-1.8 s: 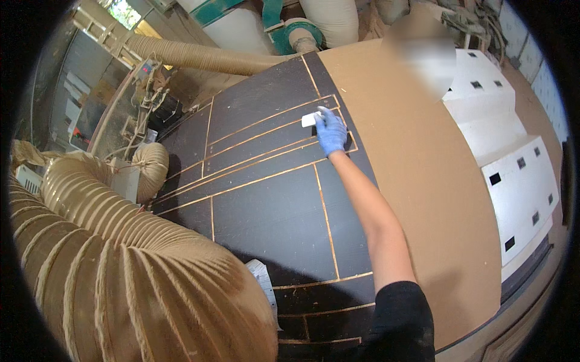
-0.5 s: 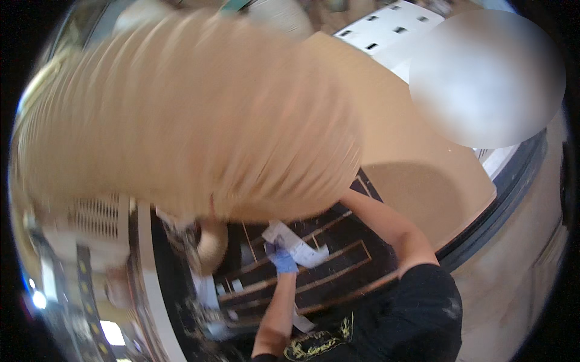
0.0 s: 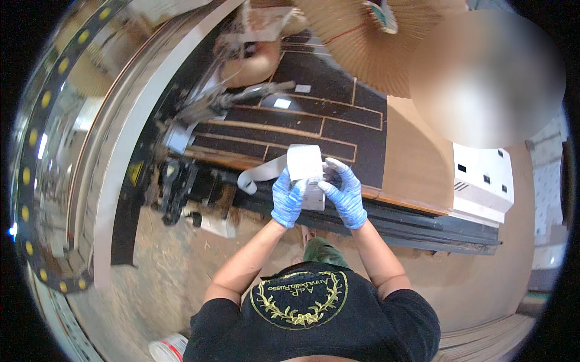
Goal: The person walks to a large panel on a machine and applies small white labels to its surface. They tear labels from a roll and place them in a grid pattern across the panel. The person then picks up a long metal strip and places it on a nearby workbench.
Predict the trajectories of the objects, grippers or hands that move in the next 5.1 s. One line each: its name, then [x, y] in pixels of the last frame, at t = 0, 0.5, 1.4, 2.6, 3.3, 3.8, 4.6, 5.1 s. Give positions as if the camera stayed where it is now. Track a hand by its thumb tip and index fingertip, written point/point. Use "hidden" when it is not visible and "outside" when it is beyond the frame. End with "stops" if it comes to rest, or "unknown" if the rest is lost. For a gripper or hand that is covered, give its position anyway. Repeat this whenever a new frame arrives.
strip of white labels: [304, 167] [335, 216] [331, 250] [286, 257] [303, 144] [307, 138] [320, 146] [325, 146]
small white label: hidden [341, 207] [364, 217] [286, 247] [369, 82] [359, 57] [347, 62] [347, 62]
left hand: [305, 179]/[303, 166] [343, 227]/[338, 209] [321, 245]/[325, 234] [287, 267]/[284, 256] [301, 141]/[298, 137] [309, 136]/[307, 134] [322, 146]/[320, 144] [327, 143]/[321, 144]
right hand: [320, 185]/[327, 161] [352, 230]/[353, 209] [372, 234]/[368, 209] [289, 268]/[289, 251] [370, 85]/[374, 81] [357, 56]/[359, 56] [343, 67]/[349, 64] [326, 74]/[327, 75]

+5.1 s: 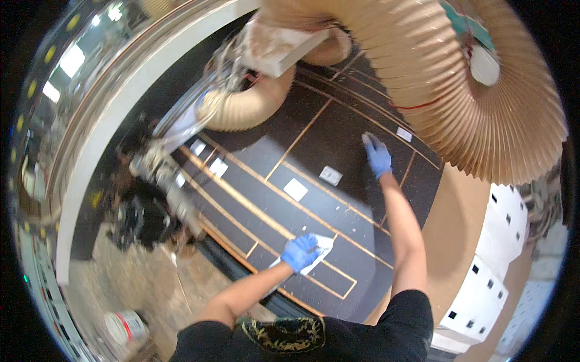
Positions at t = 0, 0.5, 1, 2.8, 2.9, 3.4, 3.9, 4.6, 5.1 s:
strip of white labels: [317, 251] [197, 290] [136, 304] [76, 194] [76, 194] [73, 159] [74, 133] [80, 103] [83, 93]
left hand: [322, 249]/[315, 243] [191, 293]/[195, 289] [135, 307]/[134, 305] [75, 196]/[76, 195] [75, 195]/[76, 195] [72, 160]/[73, 160] [74, 133]/[74, 133] [80, 103]/[81, 103] [82, 92]/[83, 92]
right hand: [368, 143]/[370, 137] [226, 270]/[226, 261] [158, 279]/[158, 273] [78, 176]/[78, 176] [78, 175]/[78, 175] [85, 149]/[87, 148] [75, 129]/[76, 127] [81, 102]/[81, 101] [83, 91]/[83, 90]

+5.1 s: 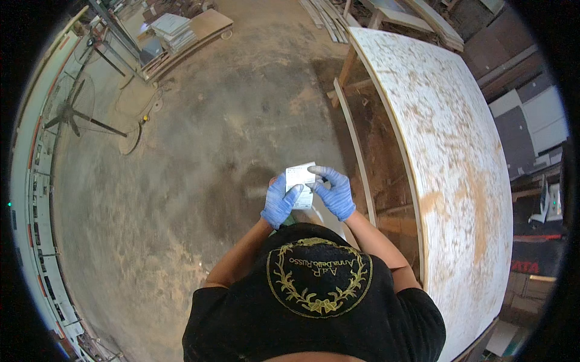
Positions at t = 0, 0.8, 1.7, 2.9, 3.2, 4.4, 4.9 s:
strip of white labels: [301, 188] [317, 29] outside [438, 26] [453, 38] [503, 96] [518, 131]
small white label: [301, 175] [337, 15] outside [445, 30] [461, 41] [498, 88] [515, 122]
left hand: [300, 185]/[299, 174] [315, 25]/[317, 26] outside [436, 24]/[441, 25] [452, 38]/[456, 40] [502, 94]/[505, 98] [519, 129]/[520, 136]
right hand: [310, 184]/[312, 170] [342, 17]/[340, 21] outside [440, 29]/[446, 32] [457, 40]/[461, 43] [502, 93]/[503, 96] [518, 131]/[519, 135]

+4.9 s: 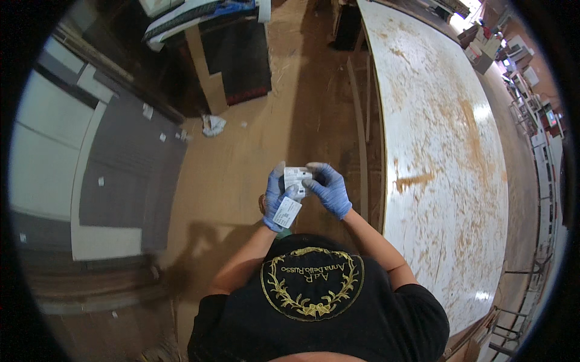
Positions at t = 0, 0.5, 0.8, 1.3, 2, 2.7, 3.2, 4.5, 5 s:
strip of white labels: [296, 181] [311, 87] [338, 45] [335, 5] outside outside outside outside outside
small white label: [287, 213] [295, 91] [322, 48] [325, 7] outside outside outside outside outside
left hand: [294, 185]/[285, 163] [309, 81]/[312, 81] [332, 41]/[334, 42] [333, 3]/[335, 4] outside outside outside outside outside
right hand: [306, 182]/[307, 168] [322, 85]/[322, 83] [347, 45]/[347, 45] [342, 6]/[342, 4] outside outside outside outside outside

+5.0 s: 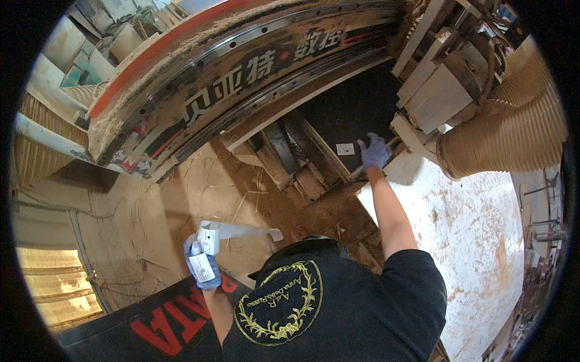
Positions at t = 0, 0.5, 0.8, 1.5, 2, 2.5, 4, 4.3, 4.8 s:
strip of white labels: [209, 238] [204, 238] [175, 240] [103, 204] [86, 160] [81, 136] [128, 41] [140, 35] [147, 31]
small white label: [202, 268] [196, 266] [171, 268] [97, 212] [83, 164] [77, 136] [170, 27] [208, 17] [214, 17]
left hand: [197, 243]/[197, 237] [194, 243]/[192, 237] [170, 248]/[169, 241] [105, 208]/[100, 205] [88, 163]/[81, 157] [80, 138]/[79, 132] [125, 41]/[125, 42] [136, 33]/[138, 35] [145, 29]/[146, 30]
right hand: [358, 144]/[366, 136] [302, 194]/[305, 177] [194, 238]/[191, 234] [113, 201]/[111, 192] [94, 154]/[96, 151] [84, 132]/[86, 131] [174, 27]/[176, 25] [209, 16]/[212, 15] [209, 18]/[217, 16]

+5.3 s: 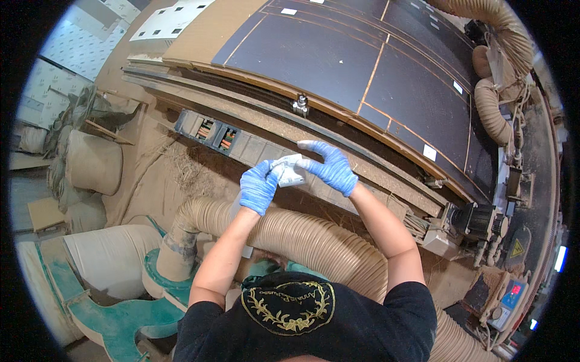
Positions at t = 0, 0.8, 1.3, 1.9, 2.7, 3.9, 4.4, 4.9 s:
strip of white labels: [288, 171] [280, 202] [287, 257] [272, 299] [300, 251] [294, 264] [310, 318] outside
small white label: [290, 163] [368, 88] [391, 95] stops
small white label: hidden hidden hidden [283, 301] [437, 113] [456, 146] stops
small dark wood offcut: [373, 117] [373, 117] [373, 117] [373, 117] [373, 117] [416, 130] [333, 292] [351, 357]
left hand: [279, 168]/[276, 166] [271, 208]/[269, 205] [278, 257]/[269, 254] [260, 291]/[255, 288] [292, 232]/[299, 235] [289, 247]/[293, 247] [316, 312]/[317, 306] outside
right hand: [302, 162]/[302, 147] [362, 94]/[376, 78] [303, 262]/[310, 236] [285, 312]/[283, 304] [434, 111]/[433, 112] [412, 138]/[417, 134] [335, 294]/[332, 285] [349, 355]/[350, 350]

